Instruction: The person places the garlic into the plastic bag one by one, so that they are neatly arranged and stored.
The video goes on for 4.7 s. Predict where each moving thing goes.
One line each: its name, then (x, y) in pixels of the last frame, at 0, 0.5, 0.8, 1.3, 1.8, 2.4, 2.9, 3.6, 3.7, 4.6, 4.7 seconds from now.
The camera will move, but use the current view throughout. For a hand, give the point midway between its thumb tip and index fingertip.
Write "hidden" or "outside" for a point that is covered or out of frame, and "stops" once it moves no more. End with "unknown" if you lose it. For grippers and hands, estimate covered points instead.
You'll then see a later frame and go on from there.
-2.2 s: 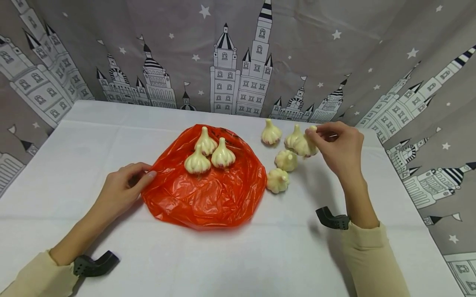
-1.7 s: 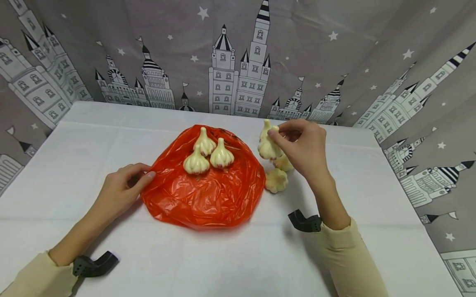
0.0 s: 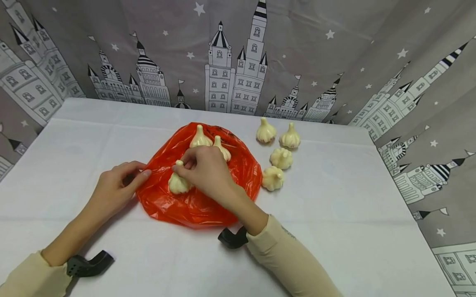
right hand: (169, 166) (167, 167) (174, 160) (196, 156) (243, 149) (289, 151) (280, 161) (267, 177) (267, 178) (269, 170) (269, 169)

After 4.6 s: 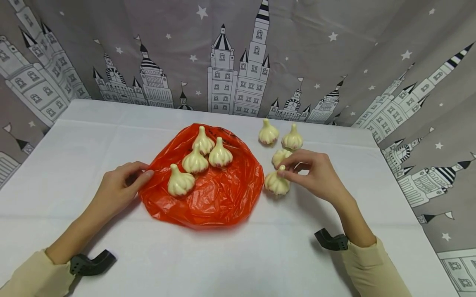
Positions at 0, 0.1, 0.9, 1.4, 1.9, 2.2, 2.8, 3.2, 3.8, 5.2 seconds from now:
garlic bulb: (277, 183) (277, 182) (257, 166) (221, 167) (211, 178) stops
right hand: (271, 172) (271, 171) (252, 155) (214, 154) (203, 166) (200, 169) (199, 170) (207, 160) (240, 149) (274, 155)

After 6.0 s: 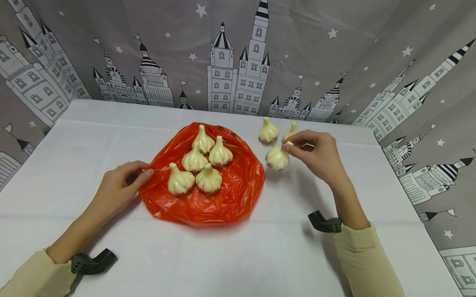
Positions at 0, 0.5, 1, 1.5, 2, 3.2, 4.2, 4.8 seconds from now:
garlic bulb: (277, 158) (266, 158) (237, 164) (231, 173) (232, 168) stops
right hand: (276, 145) (263, 145) (231, 151) (220, 163) (222, 153) (301, 119) (284, 120) (286, 122)

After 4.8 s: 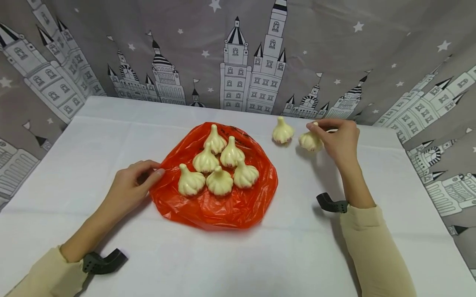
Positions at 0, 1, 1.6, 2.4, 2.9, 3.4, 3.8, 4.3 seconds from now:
garlic bulb: (311, 139) (263, 162) (237, 181) (207, 201) (204, 207) stops
right hand: (303, 123) (250, 144) (222, 165) (192, 187) (186, 195) (188, 186) (199, 173) (234, 143)

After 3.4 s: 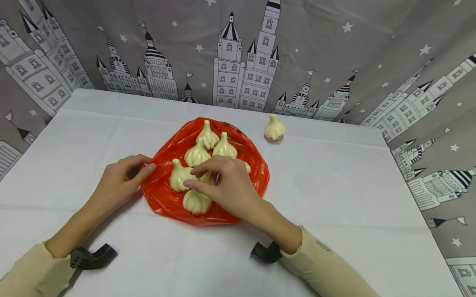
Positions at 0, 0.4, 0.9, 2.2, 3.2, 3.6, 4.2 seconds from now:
right hand: (181, 180) (192, 166) (228, 137) (274, 119) (262, 116) (266, 110) (262, 109)

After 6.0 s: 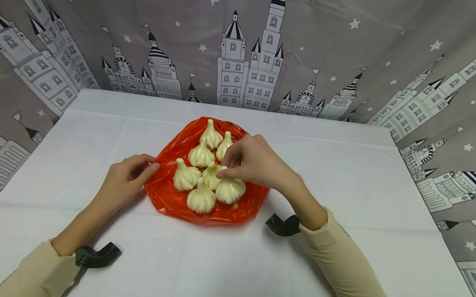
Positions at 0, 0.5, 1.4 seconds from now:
garlic bulb: (231, 189) (232, 201) (232, 198)
right hand: (212, 175) (214, 188) (239, 176)

